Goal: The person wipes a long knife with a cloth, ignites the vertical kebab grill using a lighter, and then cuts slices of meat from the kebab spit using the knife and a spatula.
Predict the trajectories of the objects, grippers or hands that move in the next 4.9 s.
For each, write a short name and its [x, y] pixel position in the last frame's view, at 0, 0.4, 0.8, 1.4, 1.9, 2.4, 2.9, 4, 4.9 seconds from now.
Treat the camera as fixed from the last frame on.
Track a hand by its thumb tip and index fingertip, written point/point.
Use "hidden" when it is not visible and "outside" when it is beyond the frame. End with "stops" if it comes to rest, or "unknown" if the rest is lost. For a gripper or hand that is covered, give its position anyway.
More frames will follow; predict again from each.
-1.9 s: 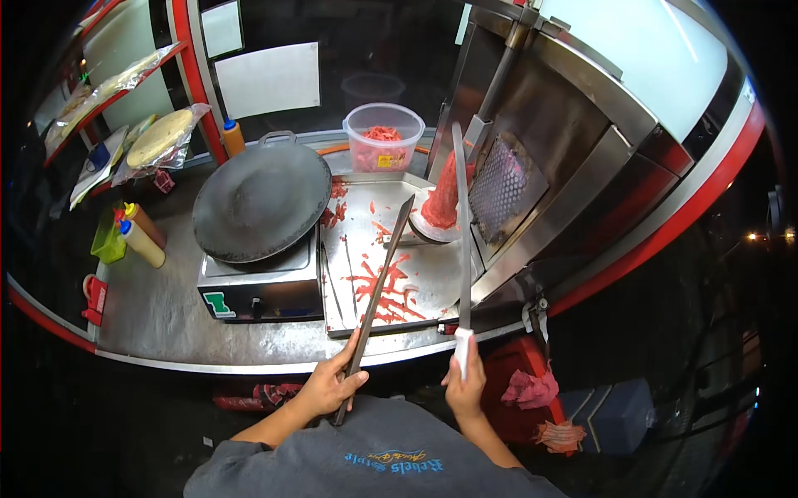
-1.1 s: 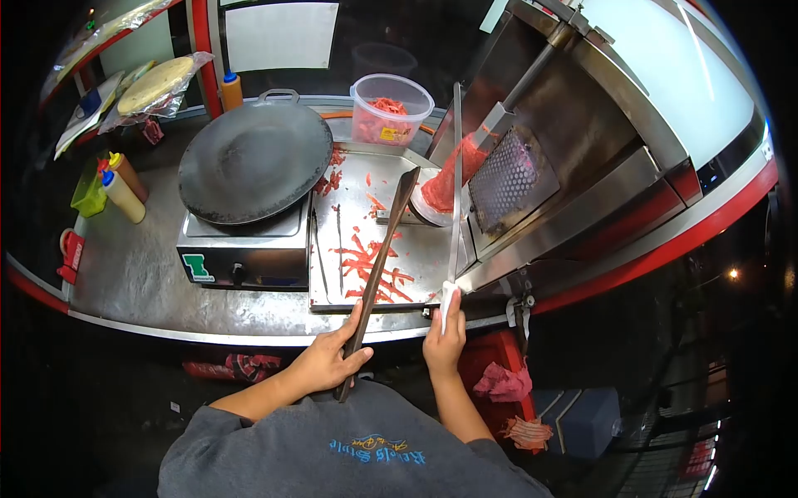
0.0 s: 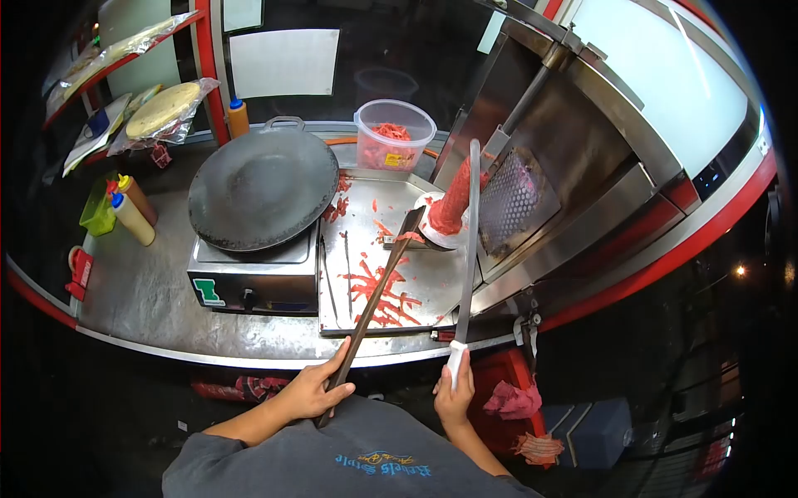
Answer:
long knife with white handle: [470, 259] [466, 247] [466, 230] [455, 283] [446, 279] [463, 271] [462, 235] [451, 251] [471, 234]
long dark metal spatula: [368, 314] [371, 311] [378, 303] [386, 292] [399, 283] [386, 291] [376, 301] [389, 295] [370, 315]
left hand: [355, 389]/[348, 337] [360, 384]/[350, 332] [368, 379]/[357, 328] [382, 364]/[369, 312] [406, 337]/[385, 291] [381, 359]/[370, 310] [359, 384]/[352, 333] [389, 362]/[374, 312] [357, 387]/[350, 340]
right hand: [446, 363]/[463, 341] [443, 352]/[461, 332] [444, 334]/[463, 311] [441, 375]/[457, 356] [442, 381]/[460, 356] [458, 391]/[473, 357] [438, 347]/[456, 325] [443, 358]/[461, 333] [445, 353]/[470, 326]

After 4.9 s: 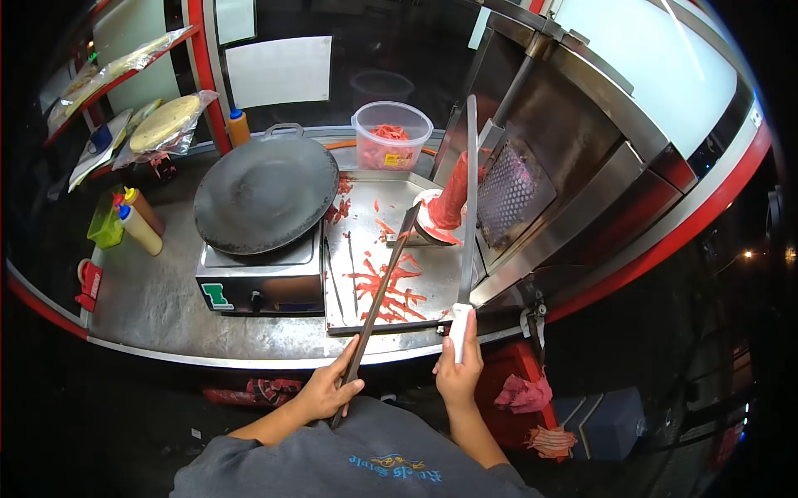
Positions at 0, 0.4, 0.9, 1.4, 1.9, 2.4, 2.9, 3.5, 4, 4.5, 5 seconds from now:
long knife with white handle: [470, 227] [462, 216] [460, 225] [463, 223] [462, 240] [461, 257] [457, 283] [442, 269] [472, 220] [454, 224] [463, 248]
long dark metal spatula: [374, 311] [378, 308] [383, 299] [387, 291] [374, 302] [383, 298] [391, 287] [401, 272] [375, 306] [374, 304] [368, 309]
left hand: [364, 382]/[355, 336] [370, 383]/[358, 333] [379, 369]/[369, 317] [381, 361]/[371, 312] [361, 380]/[352, 331] [374, 370]/[366, 320] [394, 353]/[378, 304] [410, 313]/[395, 270] [367, 376]/[358, 327] [359, 382]/[353, 331] [350, 387]/[345, 336]
right hand: [450, 346]/[473, 318] [441, 332]/[458, 308] [443, 332]/[461, 309] [449, 335]/[466, 314] [444, 348]/[463, 327] [446, 363]/[463, 343] [447, 378]/[464, 357] [448, 379]/[465, 343] [447, 338]/[473, 309] [442, 333]/[458, 309] [439, 354]/[456, 333]

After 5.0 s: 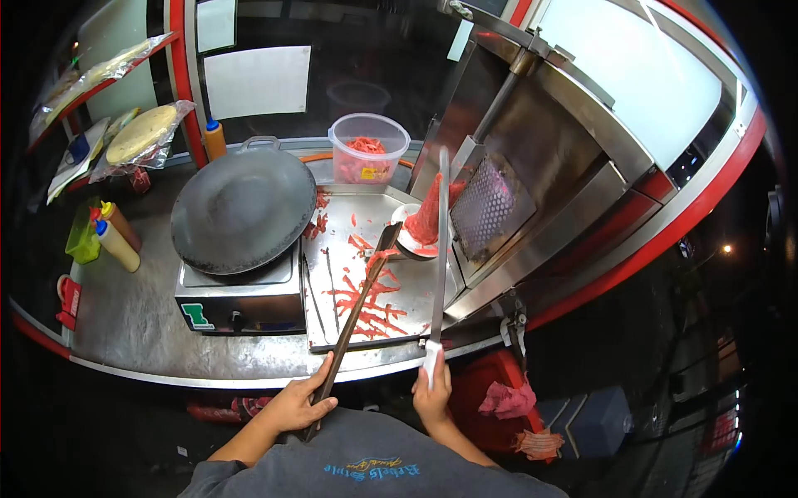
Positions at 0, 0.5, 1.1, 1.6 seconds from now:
long knife with white handle: [441, 261] [438, 280] [426, 266] [435, 272]
long dark metal spatula: [350, 326] [357, 317] [372, 304] [358, 312]
left hand: [337, 405]/[328, 355] [351, 392]/[341, 342] [376, 369]/[359, 321] [352, 382]/[341, 336]
right hand: [421, 367]/[438, 346] [425, 375]/[441, 355] [431, 369]/[445, 342] [434, 383]/[450, 354]

